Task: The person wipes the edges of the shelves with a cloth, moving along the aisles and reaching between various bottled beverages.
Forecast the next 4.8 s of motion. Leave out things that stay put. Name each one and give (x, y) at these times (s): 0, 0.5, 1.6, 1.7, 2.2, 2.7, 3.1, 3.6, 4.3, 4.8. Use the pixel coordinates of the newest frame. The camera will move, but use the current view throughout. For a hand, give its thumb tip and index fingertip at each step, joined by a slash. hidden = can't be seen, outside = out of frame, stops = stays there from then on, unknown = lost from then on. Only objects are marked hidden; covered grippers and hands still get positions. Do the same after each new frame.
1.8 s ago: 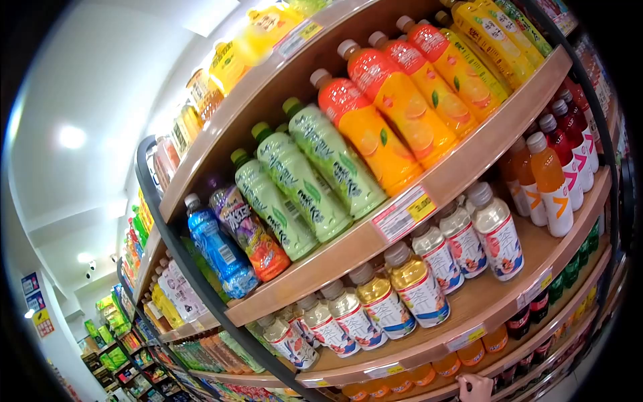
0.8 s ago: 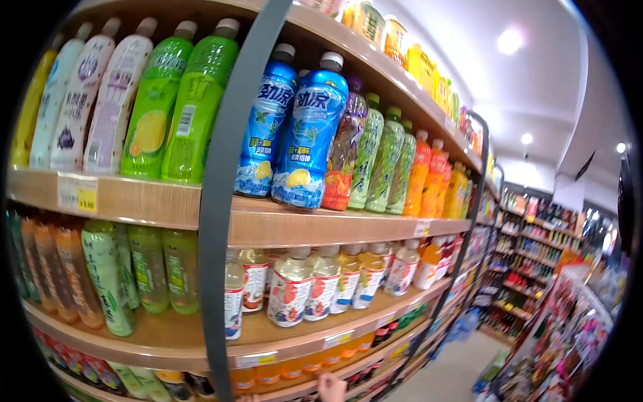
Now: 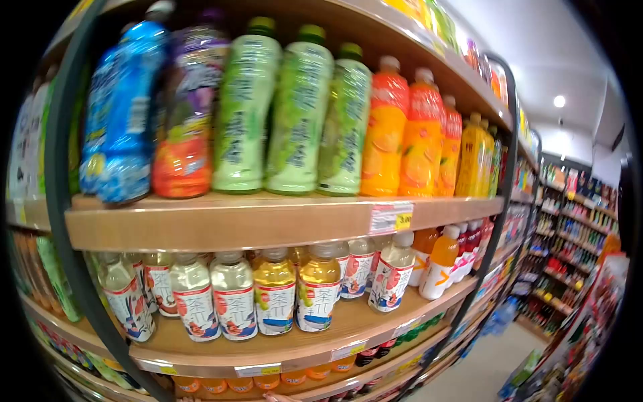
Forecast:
small white wiping cloth: hidden hidden (276, 393) (275, 392) (243, 395) (222, 397) (218, 398) (263, 397) (388, 357) (388, 355)
right hand: (272, 398)/(269, 395) (276, 400)/(273, 398) (280, 396)/(279, 394) (279, 396)/(279, 394) (245, 399)/(245, 396) (223, 401)/(223, 397) (220, 401)/(219, 396) (268, 400)/(265, 395) (391, 359)/(391, 356) (389, 356)/(390, 355)

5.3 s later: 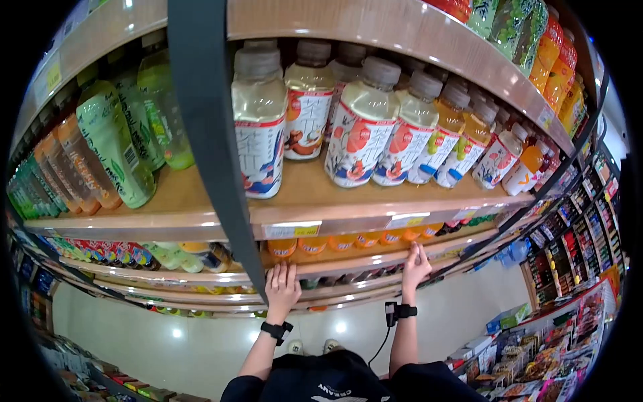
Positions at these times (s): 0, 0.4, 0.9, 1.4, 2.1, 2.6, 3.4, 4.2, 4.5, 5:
small white wiping cloth: (414, 243) (316, 261) (325, 261) (431, 243) (457, 236) (434, 240) (312, 255) (462, 202) (491, 201) (469, 200)
right hand: (415, 246)/(415, 243) (320, 264)/(319, 261) (328, 265)/(328, 261) (433, 246)/(431, 244) (458, 238)/(457, 237) (434, 244)/(432, 243) (321, 264)/(319, 256) (462, 209)/(467, 199) (490, 203)/(494, 198) (474, 200)/(475, 192)

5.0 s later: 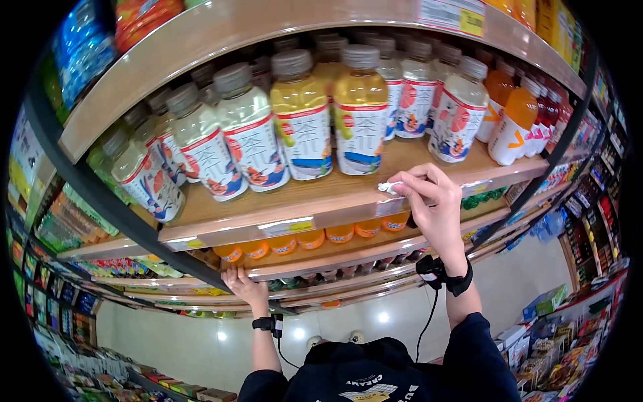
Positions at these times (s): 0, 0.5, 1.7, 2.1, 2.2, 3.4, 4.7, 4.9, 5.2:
small white wiping cloth: (389, 188) (237, 217) (234, 215) (357, 191) (384, 186) (370, 190) (239, 215) (328, 196) (431, 178)
right hand: (402, 187)/(396, 176) (251, 219)/(238, 206) (233, 211)/(237, 216) (352, 186)/(363, 193) (379, 180)/(390, 188) (370, 180)/(375, 195) (239, 209)/(244, 216) (326, 192)/(335, 200) (431, 173)/(441, 183)

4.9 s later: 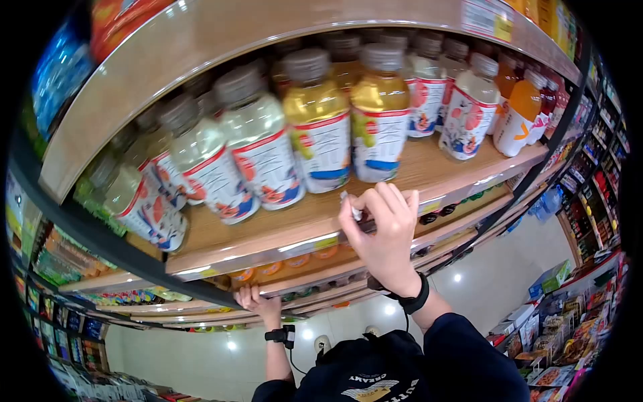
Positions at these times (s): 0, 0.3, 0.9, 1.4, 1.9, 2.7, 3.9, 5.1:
small white wiping cloth: (354, 209) (450, 179) (480, 170) (386, 202) (488, 166) (536, 150) (522, 162) (523, 160)
left hand: (267, 288)/(254, 285) (269, 283)/(254, 285) (270, 282)/(252, 284) (272, 286)/(252, 284) (286, 285)/(268, 285) (402, 257)/(407, 242) (404, 247)/(408, 240) (409, 249)/(408, 238)
right hand: (350, 205)/(362, 213) (449, 173)/(460, 183) (476, 164)/(483, 175) (382, 199)/(393, 200) (485, 162)/(494, 167) (536, 149)/(538, 147) (517, 159)/(527, 160) (520, 155)/(529, 161)

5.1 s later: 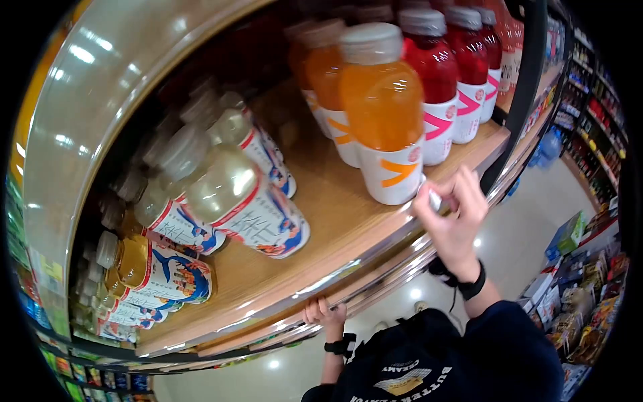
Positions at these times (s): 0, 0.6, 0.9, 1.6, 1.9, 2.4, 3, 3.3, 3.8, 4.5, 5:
small white wiping cloth: (432, 197) (356, 245) (393, 214) (480, 153) (496, 139) (460, 168) (352, 237) (354, 237) (464, 168) (504, 136) (500, 139)
orange drink bottle with white V label: (385, 116) (385, 116) (385, 116) (385, 116) (385, 116) (385, 116) (385, 116) (385, 116) (385, 116) (375, 126) (368, 108)
left hand: (332, 300)/(321, 296) (336, 302)/(326, 294) (332, 303)/(324, 296) (330, 293)/(319, 297) (329, 292)/(316, 299) (331, 291)/(320, 297) (334, 301)/(325, 294) (335, 300)/(325, 293) (337, 311)/(322, 301) (416, 232)/(408, 179) (414, 250)/(418, 208)
right hand: (427, 189)/(443, 199) (351, 239)/(362, 249) (385, 210)/(393, 213) (477, 151)/(485, 152) (493, 139)/(499, 137) (454, 167)/(460, 162) (351, 236)/(352, 235) (355, 235)/(360, 234) (466, 168)/(470, 167) (504, 135)/(509, 134) (499, 142)/(506, 139)

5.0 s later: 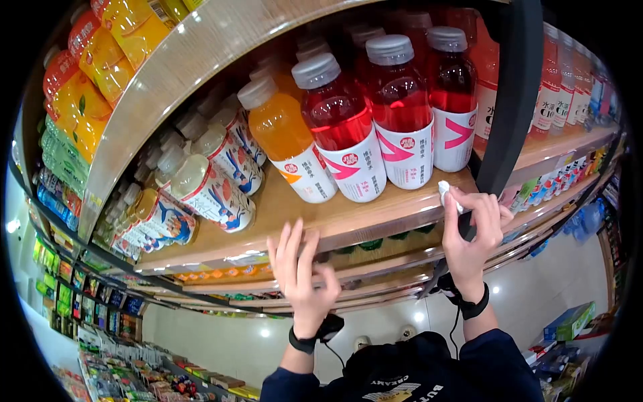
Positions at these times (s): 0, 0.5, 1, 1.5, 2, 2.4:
small white wiping cloth: (449, 196) (313, 224) (267, 232) (380, 204) (425, 191) (317, 279)
left hand: (313, 266)/(315, 233) (284, 296)/(277, 278) (287, 287)/(276, 277) (288, 281)/(274, 277) (290, 297)/(272, 279) (282, 358)/(269, 344)
right hand: (449, 199)/(453, 198) (316, 224)/(315, 227) (268, 230)/(268, 234) (379, 200)/(384, 205) (423, 190)/(428, 191) (329, 278)/(327, 275)

